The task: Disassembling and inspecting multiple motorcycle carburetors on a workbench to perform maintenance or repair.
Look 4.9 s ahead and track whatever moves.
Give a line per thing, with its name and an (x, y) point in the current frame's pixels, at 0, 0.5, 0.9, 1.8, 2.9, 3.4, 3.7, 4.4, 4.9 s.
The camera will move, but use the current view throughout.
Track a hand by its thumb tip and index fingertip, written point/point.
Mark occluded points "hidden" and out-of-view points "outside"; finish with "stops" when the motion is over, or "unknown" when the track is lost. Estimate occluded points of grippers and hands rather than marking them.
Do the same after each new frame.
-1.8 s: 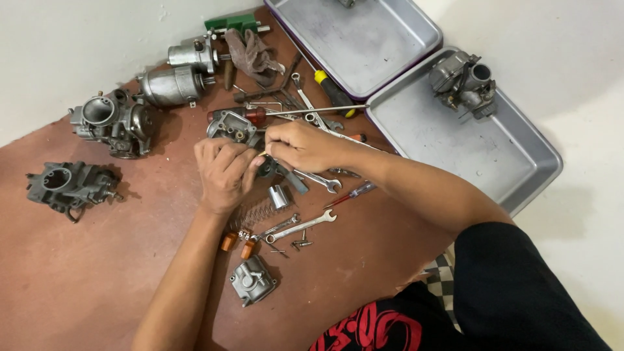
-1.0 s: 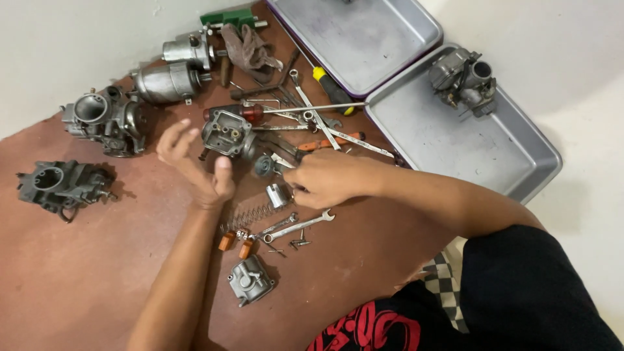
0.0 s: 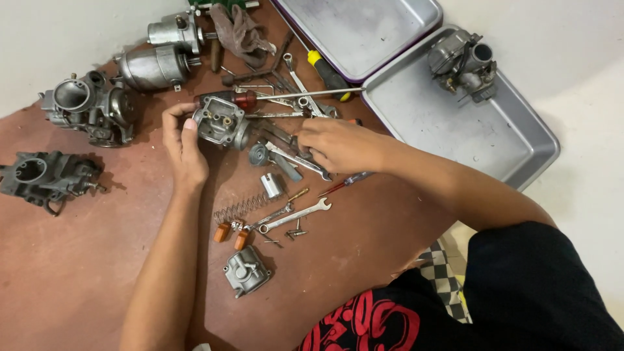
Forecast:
clear tester screwdriver with red cap: (347, 182) (347, 182) (348, 186) (220, 65) (214, 53) (207, 67) (202, 65) stops
left hand: (193, 120)/(195, 104) (195, 122)/(199, 106) (178, 124)/(199, 107) (183, 127)/(199, 113) (205, 132)/(206, 108) stops
right hand: (318, 148)/(304, 146) (327, 166)/(326, 157) (346, 186)/(336, 183) (220, 91)/(205, 64) (227, 82)/(208, 4) (223, 96)/(193, 32) (198, 95)/(185, 30) (202, 95)/(185, 37) (198, 96)/(176, 33)

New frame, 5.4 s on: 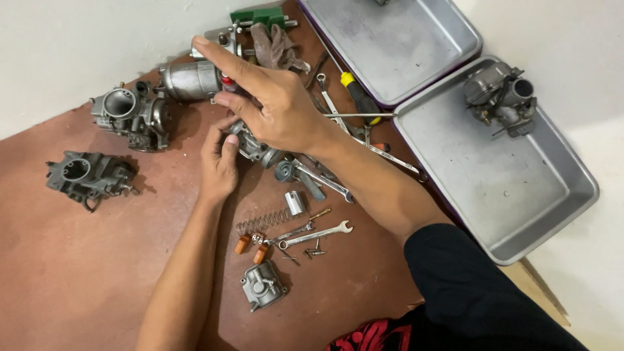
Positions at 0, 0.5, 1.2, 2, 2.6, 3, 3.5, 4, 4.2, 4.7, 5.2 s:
clear tester screwdriver with red cap: (230, 88) (240, 90) (233, 87) (238, 98) (240, 92) (236, 85) (238, 88) (242, 88) (268, 74) (312, 105) (312, 105)
right hand: (217, 100)/(207, 49) (227, 98)/(219, 66) (225, 94)/(214, 65) (218, 109)/(215, 83) (223, 99)/(218, 75) (236, 92)/(221, 51) (229, 93)/(218, 72) (246, 93)/(217, 64) (268, 87)/(243, 56) (247, 125)/(266, 128) (247, 130)/(257, 130)

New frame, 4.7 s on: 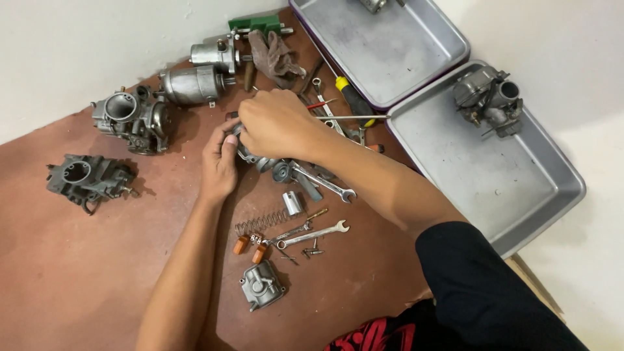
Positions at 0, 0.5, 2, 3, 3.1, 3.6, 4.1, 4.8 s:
open carburetor body: (255, 149) (256, 151) (256, 143) (255, 143) (255, 142) (255, 146) (244, 163) (231, 156)
left hand: (232, 137)/(242, 118) (233, 136)/(243, 119) (234, 137)/(244, 119) (231, 133)/(246, 115) (218, 135)/(242, 114) (192, 133)/(213, 106) (169, 131)/(187, 112) (193, 121)/(212, 122)
right hand: (247, 129)/(265, 131) (246, 134)/(256, 134) (282, 196)/(277, 197) (288, 167)/(275, 143) (282, 157)/(260, 120) (275, 163)/(251, 123) (271, 170)/(249, 150) (265, 158)/(246, 150)

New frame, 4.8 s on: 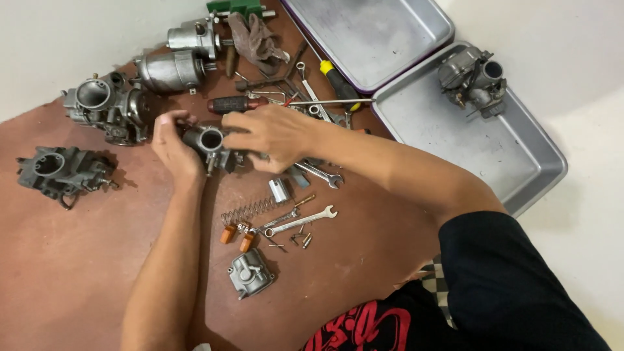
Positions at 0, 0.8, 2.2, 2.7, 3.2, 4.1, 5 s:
open carburetor body: (212, 147) (210, 147) (222, 138) stops
rusty brown flat file: hidden hidden (274, 141) (268, 127) (262, 153) (271, 166) (294, 175)
silver open-ended wrench: (313, 170) (313, 170) (313, 170) (313, 170) (313, 170) (301, 148) (309, 143)
grey sharpening stone: (298, 176) (298, 176) (298, 176) (298, 176) (298, 176) (289, 156) (288, 131)
left hand: (169, 112)/(190, 112) (169, 111)/(188, 112) (185, 99)/(191, 96) (264, 131)/(260, 123) (258, 144)/(251, 138) (271, 165)/(269, 157) (292, 178)/(285, 165)
right hand: (248, 149)/(228, 141) (280, 141)/(268, 136) (283, 119)/(269, 119) (280, 115)/(271, 107) (294, 167)/(292, 160) (312, 187)/(310, 179) (309, 156)/(313, 150)

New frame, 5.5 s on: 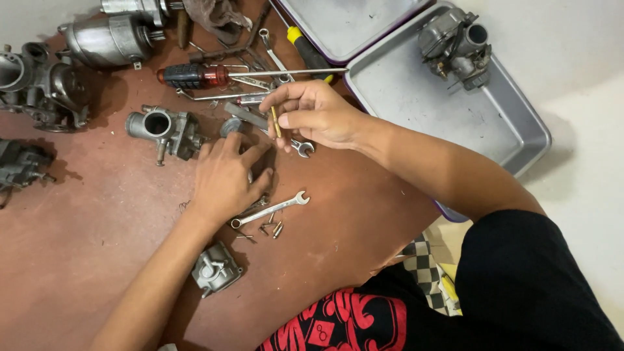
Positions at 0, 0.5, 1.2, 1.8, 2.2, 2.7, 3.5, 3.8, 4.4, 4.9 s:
long brass jet tube: (276, 122) (271, 134) (272, 155) (273, 156) (273, 156) (273, 171) (278, 157) (280, 144) stops
rusty brown flat file: (267, 161) (270, 165) (272, 177) (271, 176) (274, 172) (270, 179) (274, 174) stops
left hand: (265, 172)/(263, 149) (269, 173)/(263, 150) (269, 200)/(266, 153) (275, 201)/(269, 157) (270, 186)/(268, 155) (269, 188)/(266, 168) (272, 193)/(267, 165) (271, 194)/(270, 162) stops
right hand: (282, 122)/(263, 105) (277, 133)/(267, 122) (273, 163)/(274, 158) (276, 163)/(279, 158) (276, 160)/(281, 156) (272, 174)/(281, 170) (281, 160)/(279, 158) (287, 150)/(274, 150) stops

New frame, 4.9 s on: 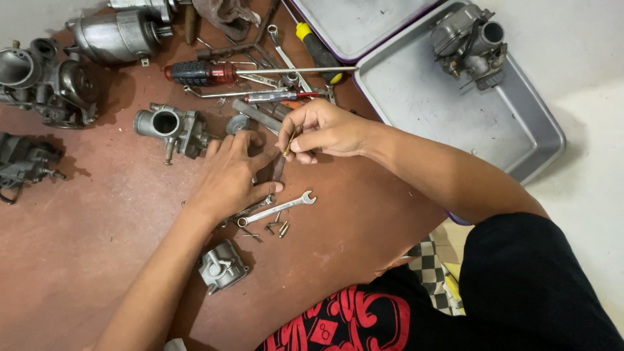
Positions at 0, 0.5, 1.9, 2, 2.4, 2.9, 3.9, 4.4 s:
long brass jet tube: (290, 143) (281, 158) (284, 155) (282, 158) (284, 156) (283, 144) (281, 159) (283, 157)
right hand: (295, 148)/(281, 148) (286, 163)/(281, 159) (288, 160)/(281, 153) (286, 161)/(281, 159) (286, 157)/(283, 155) (290, 146)/(279, 147) (283, 163)/(291, 159) (286, 159)/(291, 157)

